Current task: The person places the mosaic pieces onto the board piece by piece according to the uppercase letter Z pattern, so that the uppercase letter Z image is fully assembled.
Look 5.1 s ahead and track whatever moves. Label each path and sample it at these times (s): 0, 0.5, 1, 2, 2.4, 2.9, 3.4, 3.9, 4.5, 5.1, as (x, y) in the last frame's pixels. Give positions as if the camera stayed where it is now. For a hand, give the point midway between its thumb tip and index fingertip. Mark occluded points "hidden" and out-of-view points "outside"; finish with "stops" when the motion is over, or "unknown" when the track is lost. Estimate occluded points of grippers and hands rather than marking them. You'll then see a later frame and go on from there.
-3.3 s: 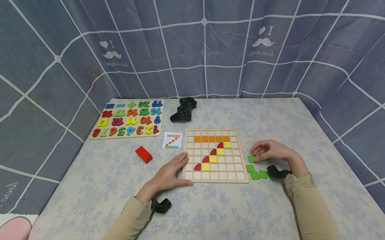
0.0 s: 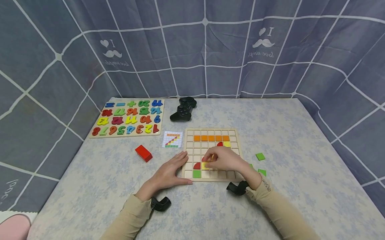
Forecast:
green square tile: (260, 157) (260, 157) (260, 157) (260, 156) (260, 156) (249, 154) (215, 163) (206, 174) stops
right hand: (203, 165) (229, 148) (246, 148) (258, 153) (258, 157) (249, 154) (215, 162) (204, 172) (223, 161) (240, 156)

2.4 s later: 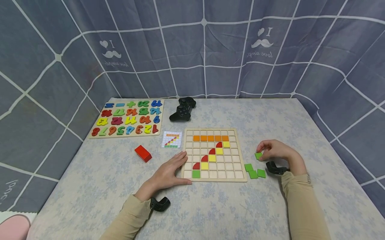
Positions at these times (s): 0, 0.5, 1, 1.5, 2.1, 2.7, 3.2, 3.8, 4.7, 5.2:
green square tile: (259, 156) (248, 153) (214, 163) (205, 173) stops
green square tile: (248, 167) (248, 167) (248, 167) (248, 167) (248, 167) (248, 167) (248, 167) (248, 167) (249, 167) (243, 161)
right hand: (258, 157) (249, 154) (214, 162) (204, 172) (222, 161) (239, 155) (243, 160) (246, 164) (247, 168) (243, 163)

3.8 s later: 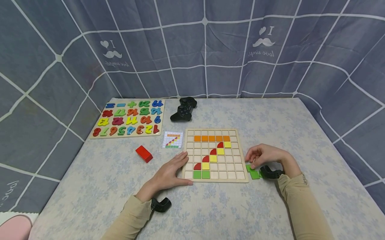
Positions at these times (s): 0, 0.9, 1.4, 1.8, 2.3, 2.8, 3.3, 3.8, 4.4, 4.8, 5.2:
green square tile: (250, 169) (250, 168) (244, 162) (222, 166) (214, 174) stops
right hand: (248, 165) (249, 168) (244, 163) (223, 165) (213, 174) (226, 165) (247, 165) (256, 168) (259, 171) stops

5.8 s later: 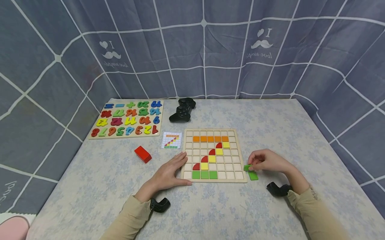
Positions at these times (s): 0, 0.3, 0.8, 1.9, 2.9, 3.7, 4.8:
green square tile: (247, 167) (231, 169) (222, 174) stops
green square tile: (253, 176) (253, 176) (253, 176) (253, 176) (253, 176) (253, 174) (231, 173)
right hand: (248, 168) (232, 168) (221, 172) (240, 169) (249, 170) (250, 174) (230, 171)

